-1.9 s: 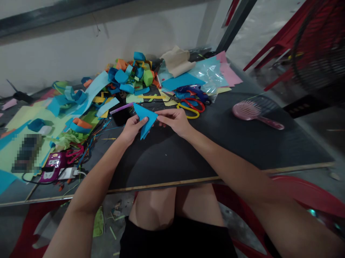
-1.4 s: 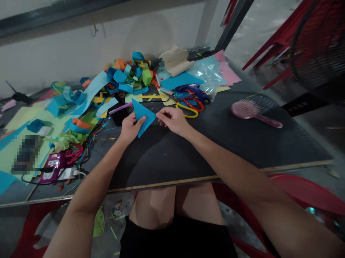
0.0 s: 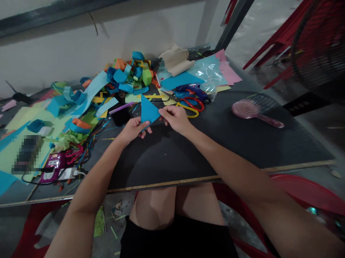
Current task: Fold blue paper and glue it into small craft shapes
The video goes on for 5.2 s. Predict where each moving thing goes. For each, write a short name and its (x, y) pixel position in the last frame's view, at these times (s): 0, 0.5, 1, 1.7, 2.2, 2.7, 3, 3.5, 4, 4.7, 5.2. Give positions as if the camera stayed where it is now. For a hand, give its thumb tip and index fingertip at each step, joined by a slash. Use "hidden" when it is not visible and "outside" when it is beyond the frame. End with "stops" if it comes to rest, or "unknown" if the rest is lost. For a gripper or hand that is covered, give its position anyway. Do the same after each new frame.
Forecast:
folded blue paper triangle: (149, 113) (150, 113) (152, 114) (153, 121) (156, 125) (156, 129) (157, 130) (153, 127) (149, 121) (151, 116) (150, 109)
left hand: (153, 122)/(147, 126) (154, 124)/(149, 122) (154, 127)/(151, 133) (155, 136)/(150, 139) (155, 139)/(149, 144) (155, 141)/(154, 147) (155, 131)/(150, 135) (152, 126)/(151, 130) (151, 122)/(150, 126) (154, 122)/(151, 122) (149, 120)/(146, 120)
right hand: (158, 110)/(161, 119) (155, 115)/(159, 123) (152, 122)/(158, 128) (154, 118)/(160, 127) (156, 114)/(165, 124) (158, 111)/(154, 116) (157, 112)/(153, 115) (148, 122)/(164, 131) (151, 120)/(161, 131) (152, 114)/(161, 125) (153, 108)/(158, 120)

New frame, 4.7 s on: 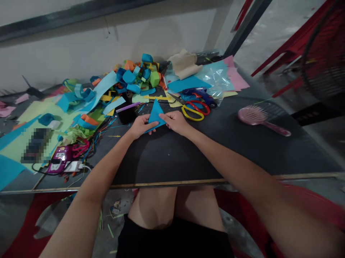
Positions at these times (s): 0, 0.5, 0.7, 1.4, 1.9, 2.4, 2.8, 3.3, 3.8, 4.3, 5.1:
folded blue paper triangle: (156, 115) (156, 109) (154, 106) (157, 107) (157, 107) (156, 108) (157, 108) (157, 109) (157, 109) (158, 112) (159, 112)
left hand: (159, 122)/(156, 122) (155, 120)/(151, 120) (152, 116)/(148, 118) (154, 118)/(152, 122) (154, 117)/(152, 122) (152, 115)/(150, 121) (145, 109)/(144, 115) (137, 106)/(137, 110) (140, 107)/(142, 119) (155, 117)/(150, 125) (155, 118)/(151, 127)
right hand: (158, 114)/(166, 125) (159, 108)/(163, 120) (155, 113)/(158, 122) (154, 118)/(154, 125) (153, 119)/(153, 127) (152, 120)/(152, 127) (153, 120)/(152, 127) (153, 120)/(152, 128) (152, 120)/(153, 127) (157, 113)/(160, 130) (166, 108)/(171, 120)

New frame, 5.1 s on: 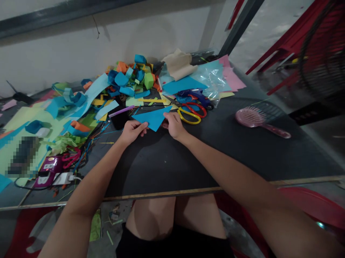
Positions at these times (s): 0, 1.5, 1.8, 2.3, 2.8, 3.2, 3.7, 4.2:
folded blue paper triangle: (154, 118) (155, 128) (156, 131) (158, 134) stops
left hand: (150, 124)/(146, 133) (151, 129)/(144, 136) (152, 131)/(145, 139) (154, 133)/(147, 140) stops
right hand: (161, 112)/(167, 125) (151, 123)/(150, 115) (149, 124)/(152, 121) (149, 128)/(154, 126) (150, 124)/(153, 127) stops

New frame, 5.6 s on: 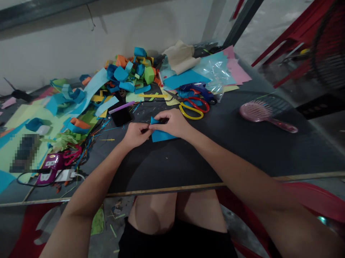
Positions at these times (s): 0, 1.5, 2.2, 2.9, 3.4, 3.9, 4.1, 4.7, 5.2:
folded blue paper triangle: (160, 133) (161, 131) (161, 131) (161, 132) (162, 134) (162, 135) (163, 137) (163, 140) (163, 141)
left hand: (153, 128)/(146, 138) (154, 127)/(148, 137) (154, 128)/(147, 138) (154, 128)/(146, 138) (155, 131)/(147, 140) (156, 132)/(148, 140) (157, 133)/(148, 141) (158, 136)/(148, 143) (158, 136)/(149, 143)
right hand: (148, 128)/(152, 125) (151, 120)/(153, 117) (152, 121)/(154, 120) (153, 119)/(153, 119) (153, 116)/(155, 120) (155, 115)/(155, 121) (154, 116)/(154, 121) (154, 119)/(153, 122) (154, 121)/(154, 121)

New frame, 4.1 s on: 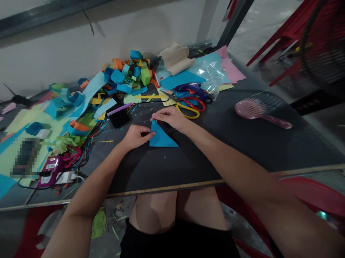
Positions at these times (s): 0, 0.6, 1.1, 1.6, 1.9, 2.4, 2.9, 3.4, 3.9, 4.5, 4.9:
left hand: (154, 133)/(146, 141) (156, 136)/(147, 143) (156, 136)/(147, 143) (154, 133)/(146, 141) (155, 133)/(147, 141) (154, 133)/(147, 141) (151, 133)/(144, 141) (154, 131)/(144, 140) (154, 132)/(145, 141) (151, 126)/(145, 134) (150, 125)/(147, 132)
right hand: (151, 116)/(152, 122) (151, 120)/(150, 123) (151, 121)/(151, 122) (150, 124)/(154, 124) (151, 123)/(151, 124) (151, 122)/(150, 124) (149, 129)/(151, 130) (152, 122)/(152, 127) (149, 120)/(153, 122) (150, 119)/(151, 122) (150, 117)/(150, 119)

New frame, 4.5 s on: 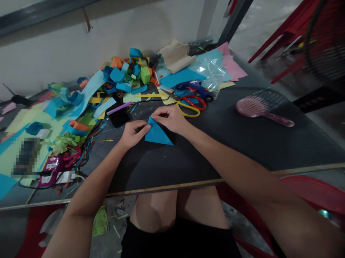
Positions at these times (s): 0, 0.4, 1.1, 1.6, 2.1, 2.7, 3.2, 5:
left hand: (151, 125)/(144, 133) (149, 124)/(147, 131) (149, 125)/(142, 136) (150, 125)/(142, 137) (152, 126)/(148, 134) (150, 125)/(149, 131) (151, 126)/(151, 131) (145, 121)/(143, 122)
right hand: (149, 118)/(151, 121) (149, 116)/(150, 118) (147, 124)/(149, 121) (146, 124)/(150, 124) (149, 118)/(150, 119) (149, 118)/(151, 115) (150, 117)/(153, 118) (145, 136)/(150, 133)

